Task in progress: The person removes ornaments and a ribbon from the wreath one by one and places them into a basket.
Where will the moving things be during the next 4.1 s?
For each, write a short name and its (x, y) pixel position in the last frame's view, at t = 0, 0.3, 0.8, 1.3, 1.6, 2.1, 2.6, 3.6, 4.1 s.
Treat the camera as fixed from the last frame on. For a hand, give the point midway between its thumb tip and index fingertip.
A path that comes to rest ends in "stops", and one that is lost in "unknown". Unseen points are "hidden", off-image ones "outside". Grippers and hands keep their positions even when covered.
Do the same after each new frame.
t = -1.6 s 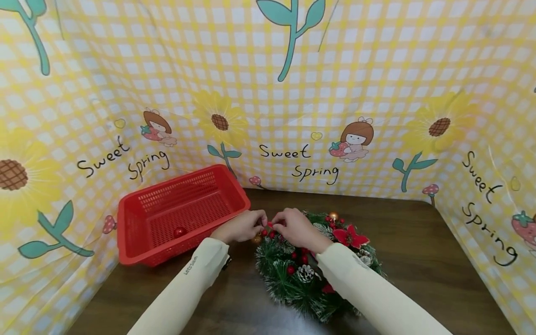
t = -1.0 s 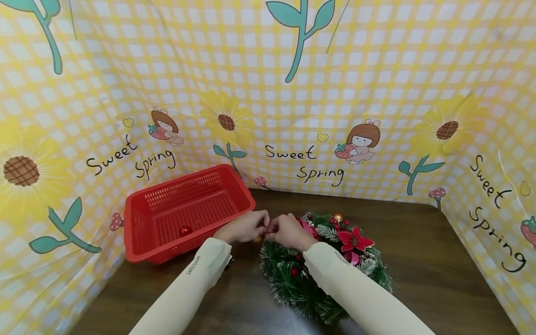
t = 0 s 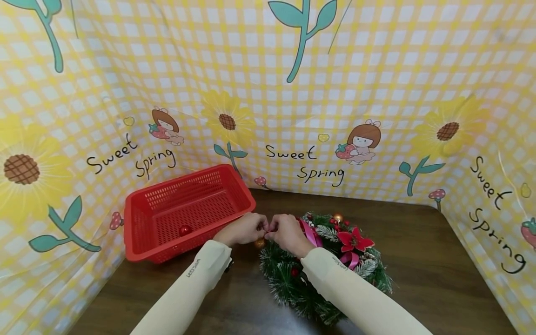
gold ball ornament: (260, 243) (260, 243) (259, 237) (228, 204) (214, 199) (209, 219) (214, 216) (224, 210) (224, 210)
left hand: (258, 231) (258, 230) (249, 217) (218, 190) (203, 190) (194, 195) (223, 191) (293, 227) (294, 229)
right hand: (259, 233) (259, 233) (264, 235) (267, 231) (280, 226) (315, 211) (336, 215) (328, 220) (328, 219)

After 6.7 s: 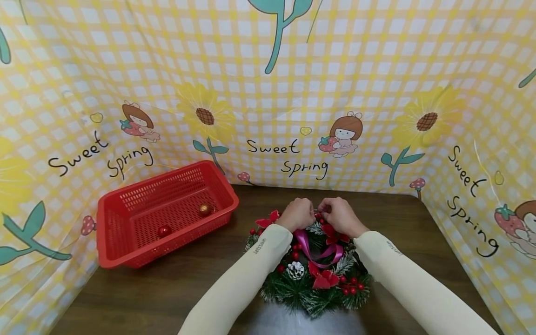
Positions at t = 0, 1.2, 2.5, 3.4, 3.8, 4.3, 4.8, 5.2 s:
gold ball ornament: hidden (320, 205) (212, 187) (185, 222) (186, 219) (189, 214) stops
pink satin ribbon: (311, 253) (311, 253) (311, 253) (311, 253) (311, 253) (311, 253) (311, 253) (338, 254)
left hand: (301, 217) (303, 191) (201, 172) (179, 189) (195, 191) (235, 200) (307, 233) (325, 255)
right hand: (311, 211) (311, 199) (316, 216) (317, 217) (317, 217) (319, 217) (323, 216) (332, 220)

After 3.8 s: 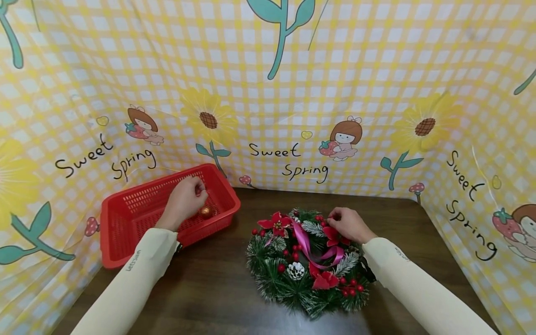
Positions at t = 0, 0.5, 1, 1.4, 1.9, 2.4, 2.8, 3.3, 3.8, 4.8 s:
pink satin ribbon: (310, 253) (310, 253) (310, 253) (338, 254) (339, 253) (337, 247) (323, 230) (305, 204) (284, 185) (200, 162)
left hand: (198, 193) (237, 201) (308, 235) (326, 256) (323, 260) (322, 251) (311, 224) (283, 188) (257, 165) (174, 112)
right hand: (318, 219) (320, 219) (323, 218) (332, 223) stops

